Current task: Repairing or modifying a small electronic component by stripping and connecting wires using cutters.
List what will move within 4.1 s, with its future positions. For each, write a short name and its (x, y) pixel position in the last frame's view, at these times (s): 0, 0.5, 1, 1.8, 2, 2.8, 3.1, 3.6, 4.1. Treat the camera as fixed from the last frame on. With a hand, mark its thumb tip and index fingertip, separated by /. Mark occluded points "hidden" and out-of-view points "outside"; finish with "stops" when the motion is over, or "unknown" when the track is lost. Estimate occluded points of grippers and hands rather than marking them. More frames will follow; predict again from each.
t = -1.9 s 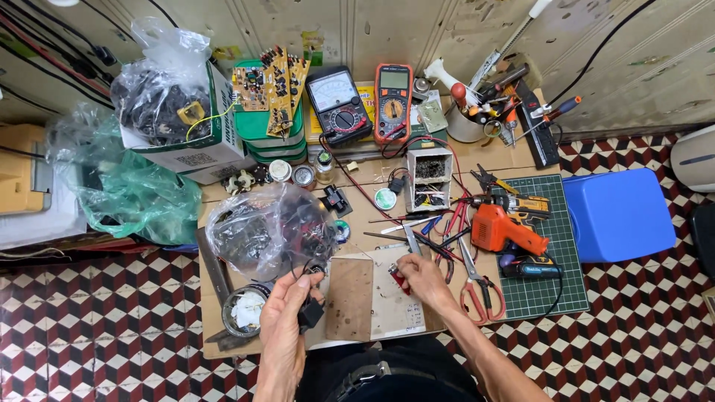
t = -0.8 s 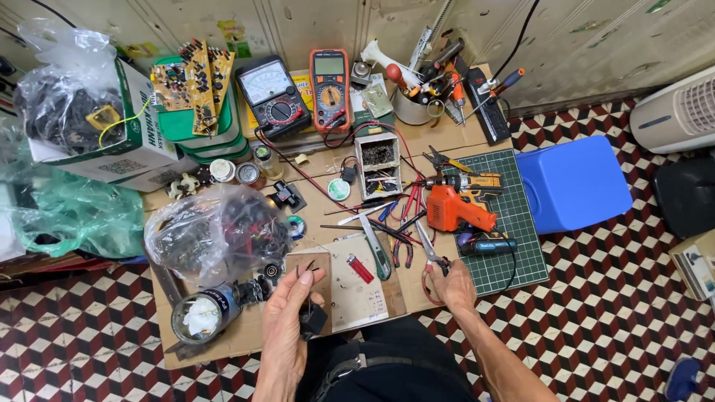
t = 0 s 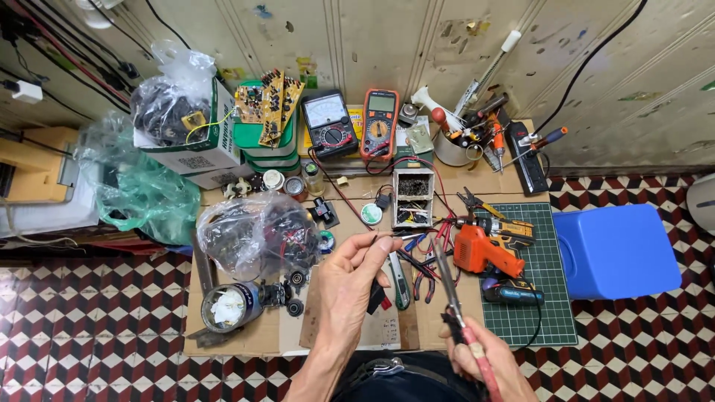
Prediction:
small black capacitor with wires: (375, 297) (361, 276) (380, 296) (355, 316) (356, 317) (366, 321) (367, 305) stops
red-handled scissors: (458, 318) (434, 322) (431, 318) (457, 248) (455, 238) (465, 243) (425, 308) (414, 312) (414, 312)
left hand: (385, 243)/(391, 240) (393, 250)/(393, 243) (394, 247)/(395, 240) (354, 242)/(367, 253) (356, 247)/(371, 251) (380, 259)/(388, 256) (378, 247)/(383, 241) stops
right hand: (454, 349)/(446, 332) (428, 344)/(418, 329) (424, 333)/(419, 332) (408, 276)/(402, 257) (404, 263)/(407, 249) (441, 269)/(440, 257) (429, 328)/(417, 318) (418, 327)/(417, 320) (414, 332)/(422, 323)

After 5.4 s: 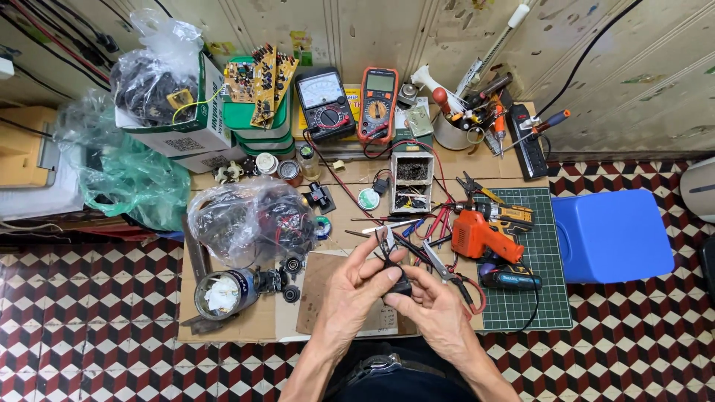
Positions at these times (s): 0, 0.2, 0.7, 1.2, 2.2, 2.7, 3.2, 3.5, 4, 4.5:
small black capacitor with wires: (399, 285) (403, 285) (380, 280) (379, 271) (380, 271) (379, 277) (378, 273) (380, 264) (377, 263) (371, 271)
left hand: (392, 270)/(380, 232) (398, 277)/(401, 248) (367, 262)/(384, 254) (381, 286)/(381, 251) (383, 283)/(378, 261) (385, 285)/(378, 269) (380, 287)/(375, 268) (374, 278)/(373, 257) (363, 268)/(365, 263) (361, 259)/(357, 249)
right hand: (392, 299)/(393, 270) (396, 298)/(394, 271) (393, 282)/(397, 260) (398, 269)/(391, 260) (401, 268)/(401, 257) (401, 275)/(402, 265) (402, 277)/(396, 258) (391, 283)/(396, 250) (386, 283)/(394, 249) (382, 280)/(381, 258)

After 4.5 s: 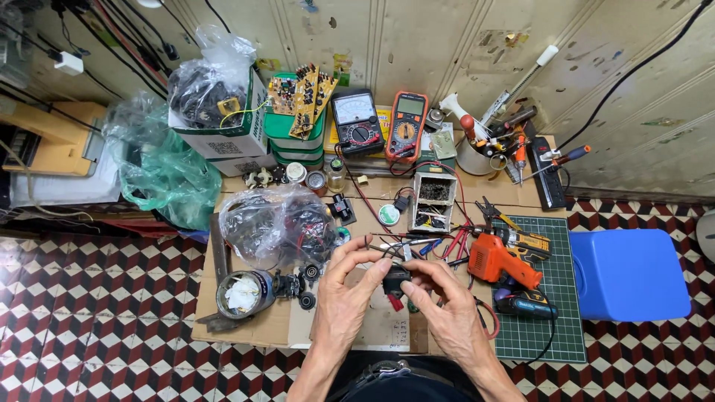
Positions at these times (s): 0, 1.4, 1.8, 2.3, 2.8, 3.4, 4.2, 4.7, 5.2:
small black capacitor with wires: (395, 280) (396, 290) (407, 289) (402, 289) (394, 292) (388, 298) (388, 299) (376, 272) (383, 278)
left hand: (387, 267)/(383, 258) (384, 265)/(386, 269) (385, 269)/(394, 271) (389, 264)/(394, 265) (372, 255)/(377, 253) (372, 259)/(383, 263) (375, 261)/(388, 270) (339, 260)/(353, 266) (335, 246)/(346, 251)
right hand: (405, 291)/(405, 269) (409, 293)/(406, 275) (427, 290)/(420, 270) (423, 286)/(415, 268) (409, 298)/(405, 276) (406, 302)/(402, 281) (406, 304)/(402, 282) (400, 298)/(399, 280) (384, 299)/(379, 263)

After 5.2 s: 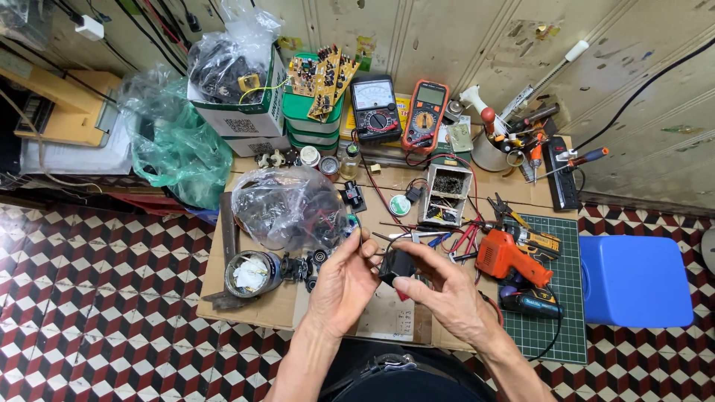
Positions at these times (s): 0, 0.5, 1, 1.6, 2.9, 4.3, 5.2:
small black capacitor with wires: (398, 266) (409, 251) (387, 267) (406, 287) (395, 285) (396, 283) (389, 272)
left hand: (351, 232)/(362, 237) (371, 252)/(371, 231) (380, 245)/(388, 248) (406, 260)/(412, 265) (398, 255)/(404, 266) (397, 259)/(403, 263) (416, 276)/(407, 267)
right hand: (399, 287)/(394, 252) (397, 266)/(409, 235) (392, 282)/(400, 246) (429, 237)/(422, 230) (436, 235)/(428, 229) (431, 246)/(419, 241) (423, 248)/(413, 249)

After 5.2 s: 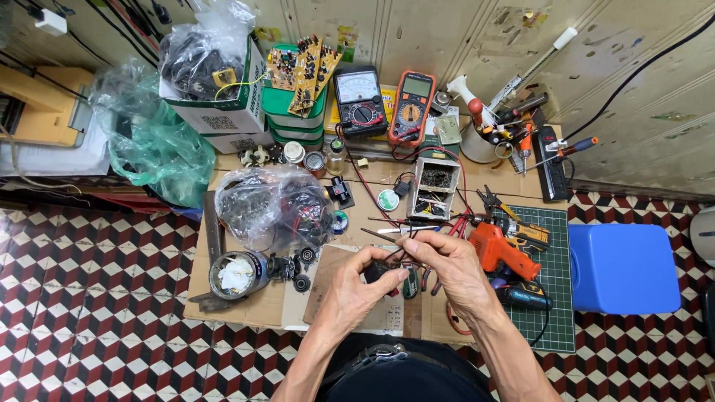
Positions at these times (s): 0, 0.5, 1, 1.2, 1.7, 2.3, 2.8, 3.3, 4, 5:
small black capacitor with wires: (377, 271) (378, 272) (368, 270) (375, 273) (376, 275) (366, 276) (368, 275) (360, 273) (360, 286) (380, 291)
red-handled scissors: (457, 316) (457, 316) (457, 316) (457, 316) (457, 316) (457, 316) (457, 316) (465, 289) (454, 300) (437, 260)
left hand: (403, 275)/(394, 265) (404, 270)/(397, 272) (394, 264)/(388, 271) (395, 266)/(388, 270) (396, 270)/(381, 259) (379, 262)/(376, 264) (380, 260)/(378, 263) (358, 259)/(361, 263) (363, 268)/(367, 270) (398, 293)/(393, 282)
right hand: (411, 246)/(401, 246) (419, 244)/(407, 246) (413, 261)/(407, 244) (393, 260)/(400, 245) (405, 255)/(399, 244) (410, 257)/(407, 242) (393, 267)/(390, 256) (481, 299)/(482, 298) (454, 330)/(469, 316) (410, 275)/(412, 261)

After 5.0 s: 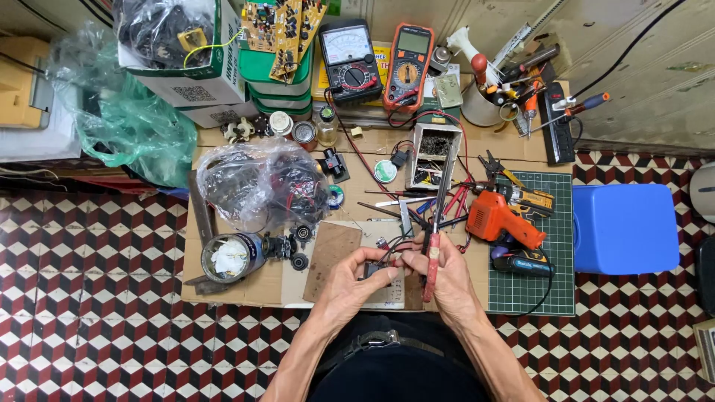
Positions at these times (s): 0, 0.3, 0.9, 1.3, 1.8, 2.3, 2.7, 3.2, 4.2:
small black capacitor with wires: (374, 271) (377, 271) (381, 275) (381, 268) (385, 270) (376, 263) (371, 261) (371, 262) (346, 249)
red-handled scissors: (435, 238) (431, 231) (438, 227) (437, 230) (431, 226) (432, 223) (429, 223) (429, 229) (432, 302)
left hand: (394, 274)/(388, 261) (398, 277)/(391, 258) (399, 272)/(390, 248) (370, 244)/(387, 249) (385, 255)/(393, 249) (397, 264)/(386, 246) (395, 262)/(386, 255) (396, 262)/(392, 258) (371, 241)/(367, 238)
right hand: (406, 254)/(408, 239) (403, 251)/(407, 233) (408, 245)/(417, 234) (410, 244)/(421, 229) (409, 240)/(421, 226) (409, 239)/(419, 223) (407, 241)/(416, 231) (406, 244)/(414, 230) (423, 310)/(443, 311)

